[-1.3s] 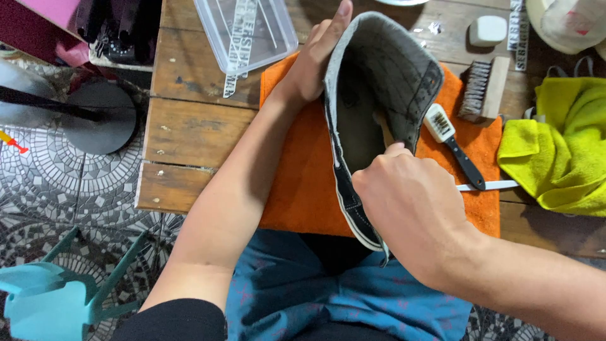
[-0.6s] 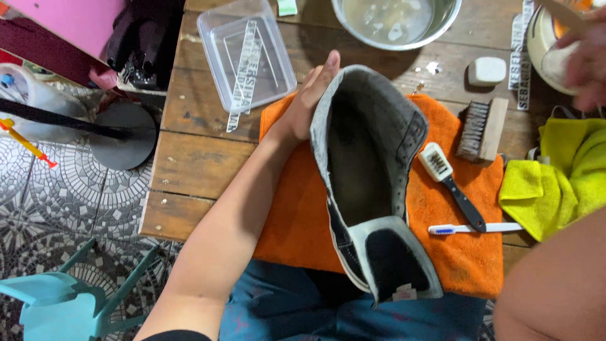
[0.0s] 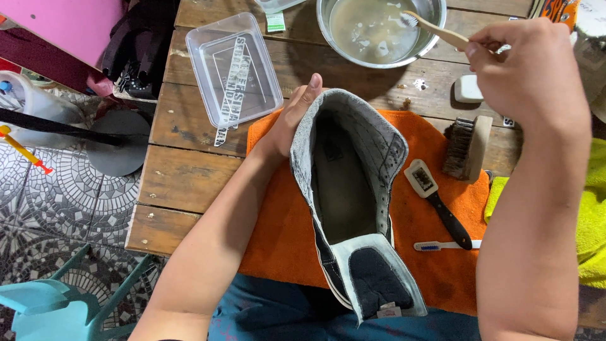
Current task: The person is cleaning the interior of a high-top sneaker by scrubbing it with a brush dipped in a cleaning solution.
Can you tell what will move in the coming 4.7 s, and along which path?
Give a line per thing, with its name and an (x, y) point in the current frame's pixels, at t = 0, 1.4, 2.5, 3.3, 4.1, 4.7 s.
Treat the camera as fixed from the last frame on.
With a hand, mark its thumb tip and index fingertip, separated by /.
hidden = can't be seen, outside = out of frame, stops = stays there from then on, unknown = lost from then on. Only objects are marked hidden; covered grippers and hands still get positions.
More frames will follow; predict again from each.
wooden toothbrush: (449, 37) (271, 65) (280, 77) (338, 11) outside outside
black high-top sneaker: (354, 199) (347, 208) (339, 205) stops
left hand: (319, 74)/(310, 122) (313, 106)/(332, 105) (311, 95)/(300, 118) (302, 90)/(294, 116) stops
right hand: (471, 50)/(466, 55) (298, 64)/(284, 69) (305, 72)/(296, 71) (372, 10)/(358, 9) outside/(325, 4) outside/(323, 19)

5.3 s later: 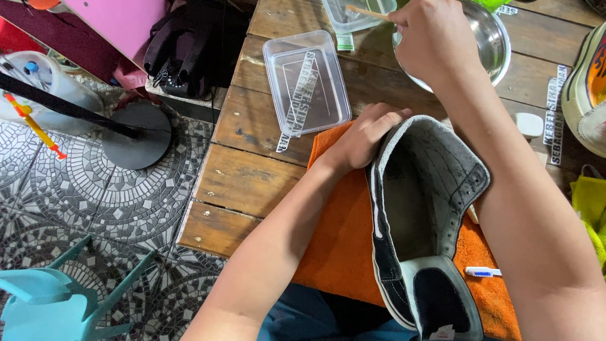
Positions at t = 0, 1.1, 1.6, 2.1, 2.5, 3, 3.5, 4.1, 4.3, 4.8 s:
wooden toothbrush: (377, 15) (384, 48) (381, 45) (377, 42) (404, 42) (397, 49) (397, 50) (412, 47) (423, 53) (388, 51)
clear plastic tub with cleaning solution: (359, 13) (354, 28) stops
left hand: (405, 116)/(393, 126) (398, 129)/(411, 111) (406, 123)/(406, 122) (408, 113)/(395, 138) (408, 117)/(391, 134) (409, 115)/(389, 133) (409, 115)/(393, 134) (406, 120)/(398, 126) (409, 112)/(387, 128) (403, 115)/(406, 123)
right hand: (421, 36)/(402, 26) (421, 50)/(399, 51) (424, 49)/(399, 44) (406, 45)/(390, 43) (437, 46)/(419, 45) (429, 56)/(414, 56) (424, 54)/(415, 60) (440, 56)/(425, 60) (456, 57)/(437, 65) (414, 76)/(403, 51)

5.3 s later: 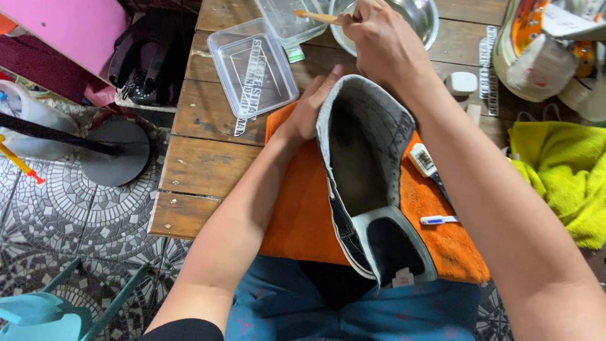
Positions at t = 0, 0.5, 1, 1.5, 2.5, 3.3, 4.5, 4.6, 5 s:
wooden toothbrush: (326, 18) (340, 32) (342, 33) (441, 26) (428, 38) (448, 51) (446, 160) (465, 156) (382, 172)
left hand: (338, 78)/(354, 89) (325, 85)/(320, 74) (328, 80)/(321, 118) (336, 72)/(341, 102) (329, 65)/(351, 94) (329, 77)/(332, 108) (325, 68)/(328, 101) (328, 79)/(329, 90) (328, 76)/(332, 89)
right hand: (353, 38)/(343, 16) (356, 41)/(361, 37) (361, 41)/(359, 27) (468, 34)/(450, 47) (451, 50)/(450, 47) (467, 61)/(474, 62) (464, 175)/(456, 190) (489, 182)/(475, 181) (403, 199)/(398, 187)

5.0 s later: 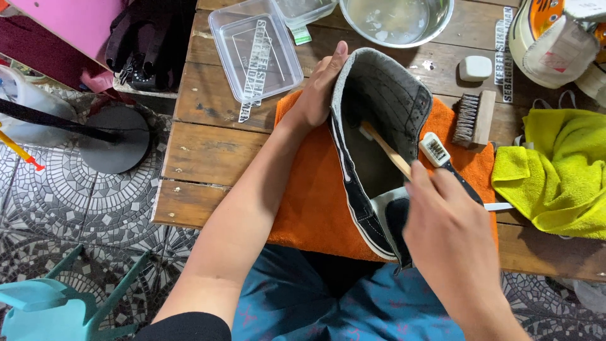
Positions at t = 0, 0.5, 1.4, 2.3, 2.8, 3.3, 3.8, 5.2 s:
wooden toothbrush: (396, 159) (383, 134) (382, 138) (384, 151) (380, 137) (387, 152) (383, 140) (387, 143)
left hand: (339, 57)/(342, 71) (345, 46)/(338, 84) (345, 58)/(341, 71) (341, 49)/(346, 70) (341, 53)/(366, 61) (341, 69)/(348, 39) (345, 68)/(350, 59) (344, 53)/(358, 82)
right hand: (418, 187)/(413, 174) (402, 176)/(394, 171) (391, 183)/(388, 191) (398, 194)/(395, 205) (394, 180)/(391, 193) (398, 191)/(398, 202) (393, 182)/(394, 193) (390, 186)/(400, 200)

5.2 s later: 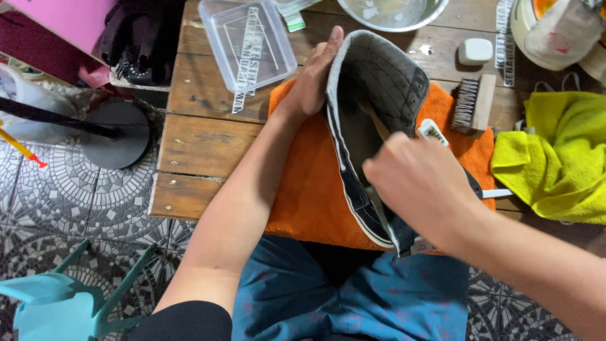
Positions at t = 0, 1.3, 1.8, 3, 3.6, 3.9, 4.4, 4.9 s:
wooden toothbrush: (381, 129) (379, 140) (374, 132) (376, 136) (375, 126) (367, 112) (375, 128) (367, 114)
left hand: (333, 37)/(350, 67) (338, 62)/(339, 28) (334, 30)/(331, 69) (335, 43)/(334, 59) (333, 32)/(346, 68) (333, 51)/(344, 22) (333, 51)/(342, 22) (336, 57)/(338, 45)
right hand: (384, 173)/(394, 187) (391, 183)/(390, 200) (386, 174)/(387, 188) (386, 177)/(386, 191) (388, 166)/(386, 182) (382, 154)/(381, 169) (391, 167)/(391, 180) (389, 151)/(386, 168)

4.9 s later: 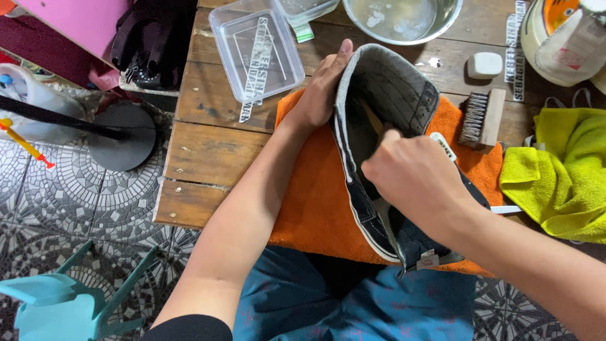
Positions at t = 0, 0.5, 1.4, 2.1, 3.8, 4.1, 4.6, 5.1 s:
wooden toothbrush: (377, 125) (385, 126) (371, 121) (374, 118) (373, 131) (381, 150) (393, 165) (518, 45)
left hand: (347, 68)/(349, 56) (345, 62)/(353, 52) (344, 58)/(358, 37) (347, 65)/(354, 54) (342, 52)/(359, 58) (340, 43)/(362, 68) (344, 73)/(347, 41) (343, 68)/(347, 36)
right hand: (398, 164)/(394, 180) (405, 169)/(399, 183) (384, 163)/(388, 178) (383, 160)/(386, 176) (391, 174)/(395, 195) (407, 188)/(408, 212) (438, 196)/(417, 169) (555, 76)/(542, 59)

